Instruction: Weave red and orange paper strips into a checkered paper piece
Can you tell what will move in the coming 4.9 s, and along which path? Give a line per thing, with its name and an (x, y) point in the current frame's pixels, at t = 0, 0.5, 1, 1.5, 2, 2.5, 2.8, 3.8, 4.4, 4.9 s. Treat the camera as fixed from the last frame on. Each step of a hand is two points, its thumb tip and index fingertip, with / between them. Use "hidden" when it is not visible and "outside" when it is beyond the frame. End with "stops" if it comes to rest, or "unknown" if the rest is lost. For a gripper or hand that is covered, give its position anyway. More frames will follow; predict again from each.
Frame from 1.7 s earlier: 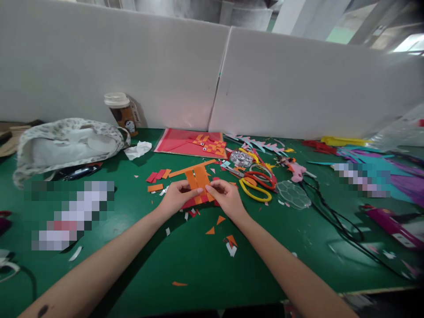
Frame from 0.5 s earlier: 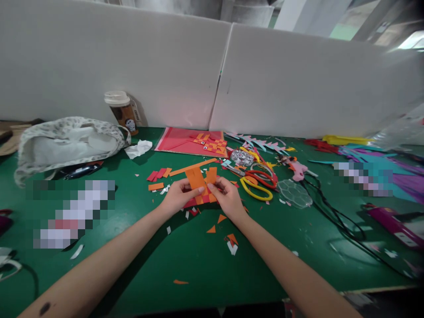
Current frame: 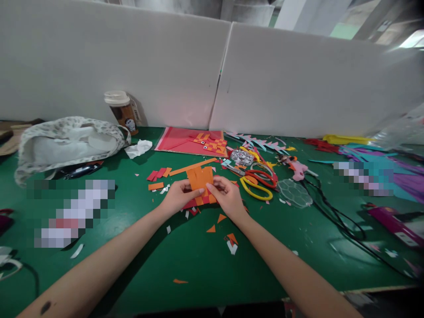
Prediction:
red and orange woven paper piece: (199, 188) (200, 188) (200, 188) (199, 188) (200, 189) (194, 186) (193, 187) (193, 198) stops
left hand: (206, 190)/(207, 185) (206, 191)/(207, 185) (205, 191)/(206, 185) (205, 192)/(206, 186) (205, 193)/(206, 185) (202, 184)/(200, 185) stops
right hand: (209, 185)/(210, 182) (210, 183)/(211, 183) (209, 184)/(210, 184) (209, 184)/(208, 184) (209, 185)/(209, 185) (205, 190)/(208, 177) (206, 188)/(208, 179) (203, 190)/(205, 190) (204, 189)/(206, 188) (202, 192)/(205, 183)

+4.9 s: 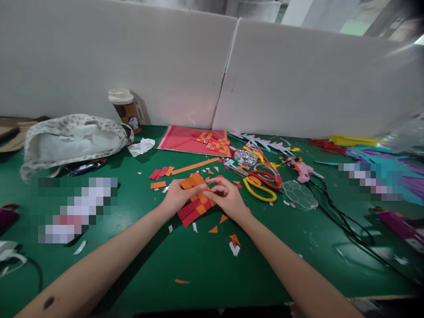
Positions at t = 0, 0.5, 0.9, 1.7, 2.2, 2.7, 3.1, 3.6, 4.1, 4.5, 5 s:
red and orange woven paper piece: (195, 200) (194, 200) (209, 183) (216, 189) (214, 190) (211, 191) (215, 183) (210, 185) (208, 189) stops
left hand: (205, 187)/(201, 190) (208, 190)/(201, 194) (206, 188)/(201, 173) (208, 189)/(206, 190) (205, 185)/(201, 179) (201, 181)/(196, 174) (207, 189)/(199, 173) (203, 184)/(197, 173) (205, 189)/(209, 179) stops
right hand: (205, 192)/(208, 183) (203, 200)/(205, 185) (214, 183)/(221, 173) (216, 182)/(224, 172) (216, 183)/(225, 173) (214, 187)/(218, 180) (221, 179)/(226, 174) (214, 183)/(220, 175) (210, 186)/(214, 179) (211, 186)/(212, 184) (213, 185)/(213, 186)

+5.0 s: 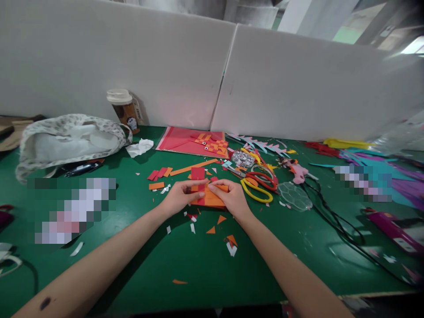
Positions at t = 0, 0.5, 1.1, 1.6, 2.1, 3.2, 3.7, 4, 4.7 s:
red and orange woven paper piece: (206, 192) (208, 194) (213, 206) (213, 205) hidden (189, 175) (197, 176) (199, 178) (197, 176)
red paper strip: (219, 203) (219, 203) (219, 203) (219, 203) (219, 203) (223, 160) (218, 165) stops
small orange and white paper scrap clump: (231, 245) (231, 245) (231, 245) (231, 245) (232, 246) (234, 215) stops
left hand: (206, 195)/(210, 181) (206, 197)/(209, 185) (208, 207)/(215, 199) (208, 204)/(214, 196) unknown
right hand: (210, 186)/(210, 187) (215, 182)/(215, 179) (209, 187)/(210, 185) (209, 182)/(210, 182) (232, 259)/(234, 251) (222, 173)/(228, 176) (225, 170)/(226, 165) (216, 175)/(219, 178) (225, 175)/(222, 163)

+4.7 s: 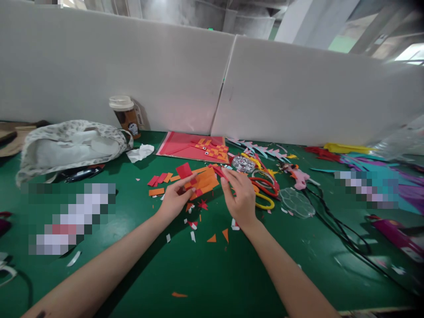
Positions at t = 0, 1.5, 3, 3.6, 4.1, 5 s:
red and orange woven paper piece: (197, 182) (195, 183) (192, 183) (190, 182) (197, 186) (199, 192)
red paper strip: (221, 172) (229, 170) (206, 179) (206, 186) (214, 194) (210, 214)
left hand: (196, 189)/(195, 174) (195, 187)/(192, 174) (195, 186)/(192, 174) (192, 185)/(188, 170) (197, 191)/(196, 177) (201, 197)/(202, 183)
right hand: (225, 182)/(222, 170) (225, 179)/(228, 178) (210, 191)/(209, 191) (209, 190)/(211, 196) (219, 182)/(220, 198) (213, 190)/(213, 191)

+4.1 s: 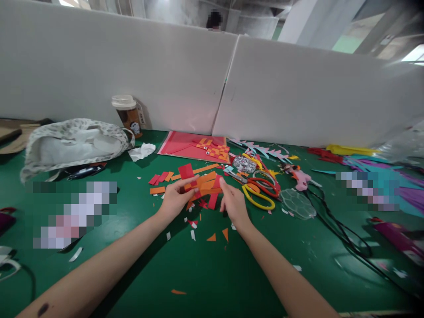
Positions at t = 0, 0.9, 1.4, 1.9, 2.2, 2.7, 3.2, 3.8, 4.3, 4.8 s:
red and orange woven paper piece: (198, 185) (200, 191) (198, 191) (191, 182) (185, 177) (191, 180) (196, 184) stops
red paper strip: (215, 193) (210, 213) (210, 213) (210, 213) (210, 199) (232, 173) (223, 176) (218, 179) (212, 184) (215, 180)
left hand: (198, 190)/(197, 176) (202, 196)/(203, 183) (201, 196)/(204, 183) (194, 185)/(191, 173) (188, 180)/(184, 168) (194, 184)/(189, 170) (198, 188)/(196, 175) stops
right hand: (219, 181)/(221, 197) (214, 189)/(214, 190) (204, 195)/(203, 196) (227, 184)/(229, 185) (208, 201)/(219, 206) (226, 181)/(226, 187) (221, 185)/(221, 188) (216, 187)/(217, 191) (213, 190)/(211, 192) (218, 187)/(212, 190)

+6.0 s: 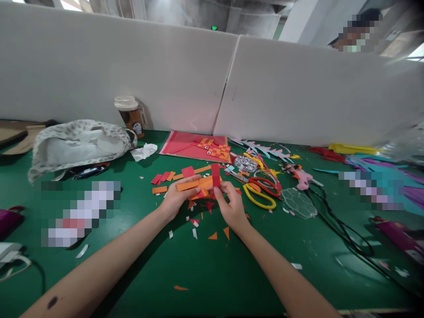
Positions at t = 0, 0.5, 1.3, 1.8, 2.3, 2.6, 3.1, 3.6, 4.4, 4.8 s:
red and orange woven paper piece: (197, 185) (198, 185) (200, 188) (200, 189) (199, 187) (198, 187) (198, 186) (190, 179) stops
red paper strip: (216, 179) (206, 183) (205, 184) (206, 187) (205, 185) (202, 184) stops
left hand: (201, 189)/(200, 176) (203, 190)/(200, 176) (204, 194)/(205, 183) (204, 195)/(206, 183) (203, 192)/(202, 179) (201, 191)/(200, 177) (200, 192)/(201, 178) (194, 188)/(193, 171) stops
right hand: (216, 190)/(213, 189) (210, 193)/(217, 173) (210, 190)/(219, 172) (206, 194)/(212, 175) (217, 191)/(220, 176) (216, 193)/(216, 181) (214, 195)/(214, 180) (214, 196)/(210, 185) (211, 192)/(211, 192) (209, 195)/(209, 200)

